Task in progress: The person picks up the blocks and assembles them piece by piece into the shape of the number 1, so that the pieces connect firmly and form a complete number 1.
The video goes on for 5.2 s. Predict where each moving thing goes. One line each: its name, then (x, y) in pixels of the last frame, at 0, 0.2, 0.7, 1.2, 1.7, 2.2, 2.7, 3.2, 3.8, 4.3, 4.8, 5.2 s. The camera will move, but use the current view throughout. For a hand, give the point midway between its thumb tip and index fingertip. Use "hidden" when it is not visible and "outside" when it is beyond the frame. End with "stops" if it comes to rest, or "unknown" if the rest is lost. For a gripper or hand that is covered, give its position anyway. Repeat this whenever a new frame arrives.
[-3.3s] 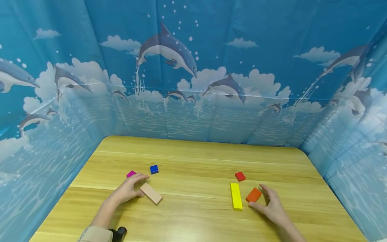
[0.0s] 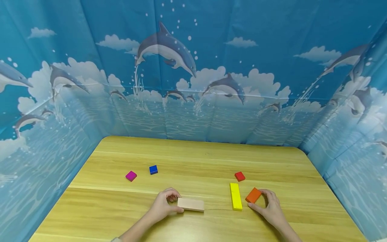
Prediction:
natural wood rectangular block: (190, 204) (195, 208) (198, 212) (199, 212) stops
orange rectangular block: (253, 196) (253, 196) (253, 196) (253, 196) (253, 195) (253, 195) (245, 185) (223, 183) (209, 189) (204, 194) stops
left hand: (189, 204) (192, 208) (196, 212) stops

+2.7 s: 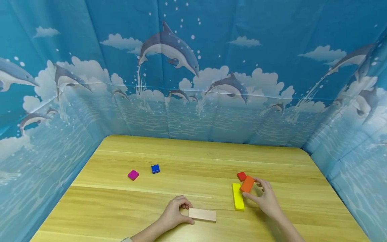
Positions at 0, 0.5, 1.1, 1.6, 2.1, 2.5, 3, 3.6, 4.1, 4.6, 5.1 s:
orange rectangular block: (247, 185) (225, 183) (211, 189) (206, 194) (206, 195) (205, 195) (204, 199) stops
right hand: (253, 186) (232, 184) (217, 190) (212, 194) (211, 195) (211, 193) (210, 197) (210, 200) (210, 198) (224, 186) (240, 184)

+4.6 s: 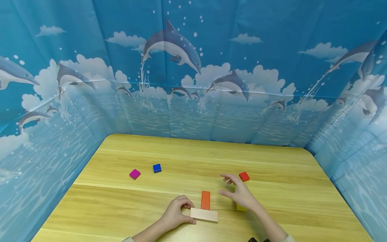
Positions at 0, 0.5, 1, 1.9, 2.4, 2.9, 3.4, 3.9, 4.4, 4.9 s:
long yellow block: (241, 205) (241, 205) (241, 205) (241, 205) (240, 195) (239, 195) (236, 193) (233, 182) (225, 176) (217, 174)
right hand: (225, 184) (241, 182) (249, 189) (249, 195) (249, 195) (247, 194) (245, 192) (241, 182) (233, 176) (225, 174)

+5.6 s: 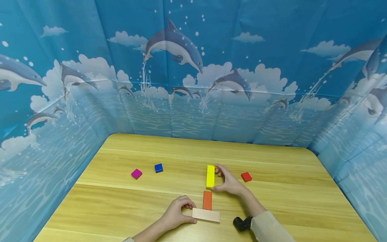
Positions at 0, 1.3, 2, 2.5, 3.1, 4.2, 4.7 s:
right hand: (218, 176) (217, 174) (216, 175) (216, 176) (217, 174) (252, 163) (259, 168)

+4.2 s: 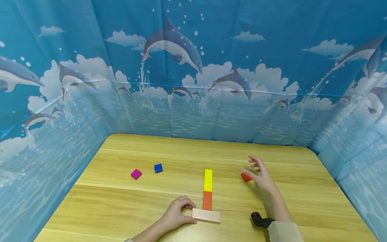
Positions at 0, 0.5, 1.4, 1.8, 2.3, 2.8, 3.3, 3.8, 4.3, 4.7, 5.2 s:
small red square block: (246, 177) (246, 177) (246, 177) (246, 176) (246, 175) (246, 175) (243, 170) (233, 164) (225, 160) (220, 160) (214, 160)
right hand: (252, 163) (259, 169) (254, 174) (253, 174) (253, 174) (253, 174) (250, 169) (240, 163) (232, 159) (227, 159) (221, 160)

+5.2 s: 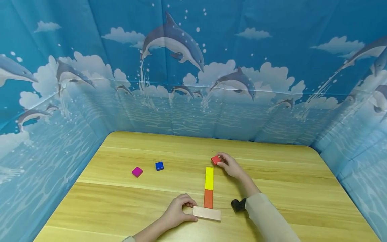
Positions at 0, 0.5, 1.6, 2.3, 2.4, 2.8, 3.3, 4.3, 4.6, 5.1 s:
left hand: (203, 213) (203, 214) (204, 213) (200, 206) (198, 203) (183, 189) (163, 177) (143, 173) stops

